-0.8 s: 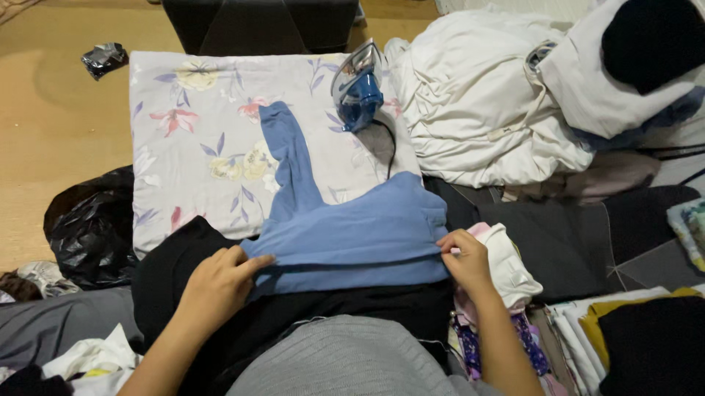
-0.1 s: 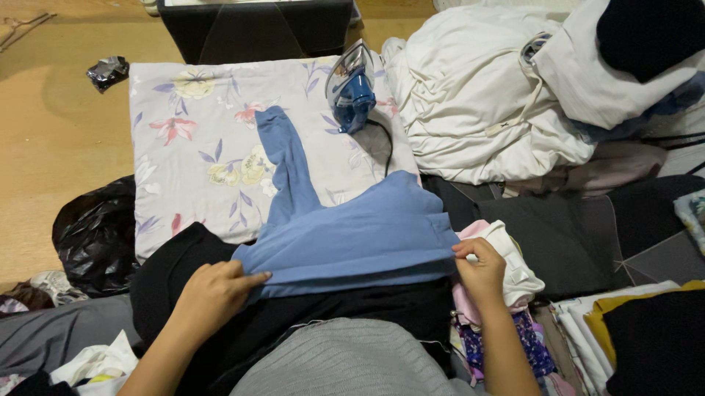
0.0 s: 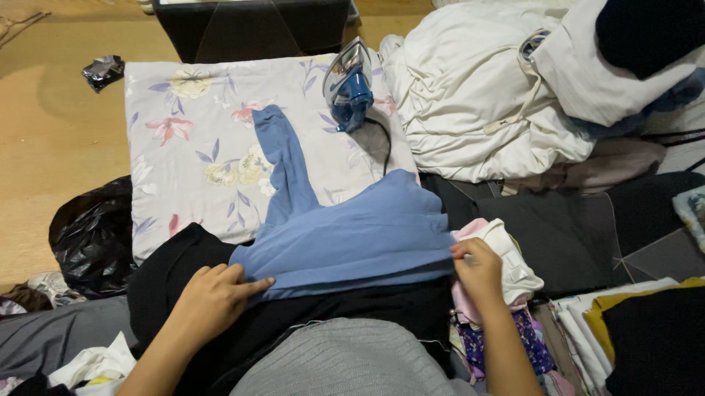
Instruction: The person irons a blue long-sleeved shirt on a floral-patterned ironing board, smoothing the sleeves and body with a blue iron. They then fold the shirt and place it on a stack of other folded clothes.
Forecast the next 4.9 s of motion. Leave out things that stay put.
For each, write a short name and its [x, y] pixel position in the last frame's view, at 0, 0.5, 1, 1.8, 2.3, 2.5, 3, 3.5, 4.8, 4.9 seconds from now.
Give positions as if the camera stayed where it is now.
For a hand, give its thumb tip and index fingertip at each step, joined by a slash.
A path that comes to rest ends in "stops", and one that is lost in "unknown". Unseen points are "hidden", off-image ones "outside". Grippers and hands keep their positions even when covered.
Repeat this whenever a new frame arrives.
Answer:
blue long-sleeved shirt: [342, 242] [339, 247] [348, 248] [335, 256] [325, 266] [323, 267] [331, 244] [355, 255] [355, 247] [353, 248]
left hand: [246, 296]/[271, 281] [274, 172]/[266, 173] [285, 209]/[270, 210] [267, 266]/[261, 253] [262, 265]/[255, 252] [263, 267]/[257, 254] [264, 260]/[269, 239] [260, 235]/[261, 236] [300, 262]/[307, 261] [307, 255]/[313, 260]
right hand: [458, 256]/[459, 255] [414, 182]/[419, 179] [402, 176]/[400, 165] [410, 227]/[406, 210] [258, 218]/[245, 201] [260, 217]/[256, 203] [392, 161]/[405, 162] [477, 224]/[490, 227] [464, 206]/[463, 207] [454, 208]/[455, 208]

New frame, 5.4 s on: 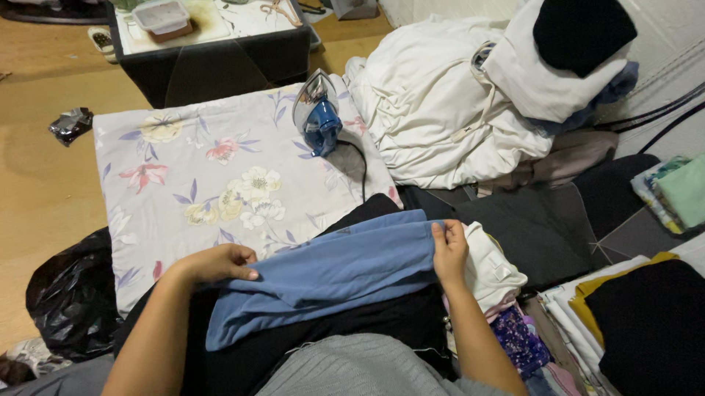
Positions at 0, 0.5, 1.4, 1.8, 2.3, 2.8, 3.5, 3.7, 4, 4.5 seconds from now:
blue long-sleeved shirt: [333, 273] [329, 278] [403, 258] [423, 258] [359, 253] [359, 252] [413, 270] [419, 262] [421, 260] [384, 268]
left hand: [256, 279]/[251, 277] [258, 289]/[248, 264] [323, 226]/[314, 203] [406, 234]/[411, 233] [422, 247]/[417, 240] [420, 263]/[418, 232] [418, 257]/[425, 223] [418, 257]/[416, 229] [389, 218]/[394, 231] [374, 235]/[372, 233]
right hand: [434, 225]/[435, 227] [418, 235]/[413, 233] [502, 230]/[509, 226] [473, 237]/[489, 226] [408, 275]/[423, 236] [437, 261]/[445, 239] [450, 258]/[444, 246] [470, 245]/[479, 230] [450, 249]/[481, 218] [384, 272]/[395, 238]

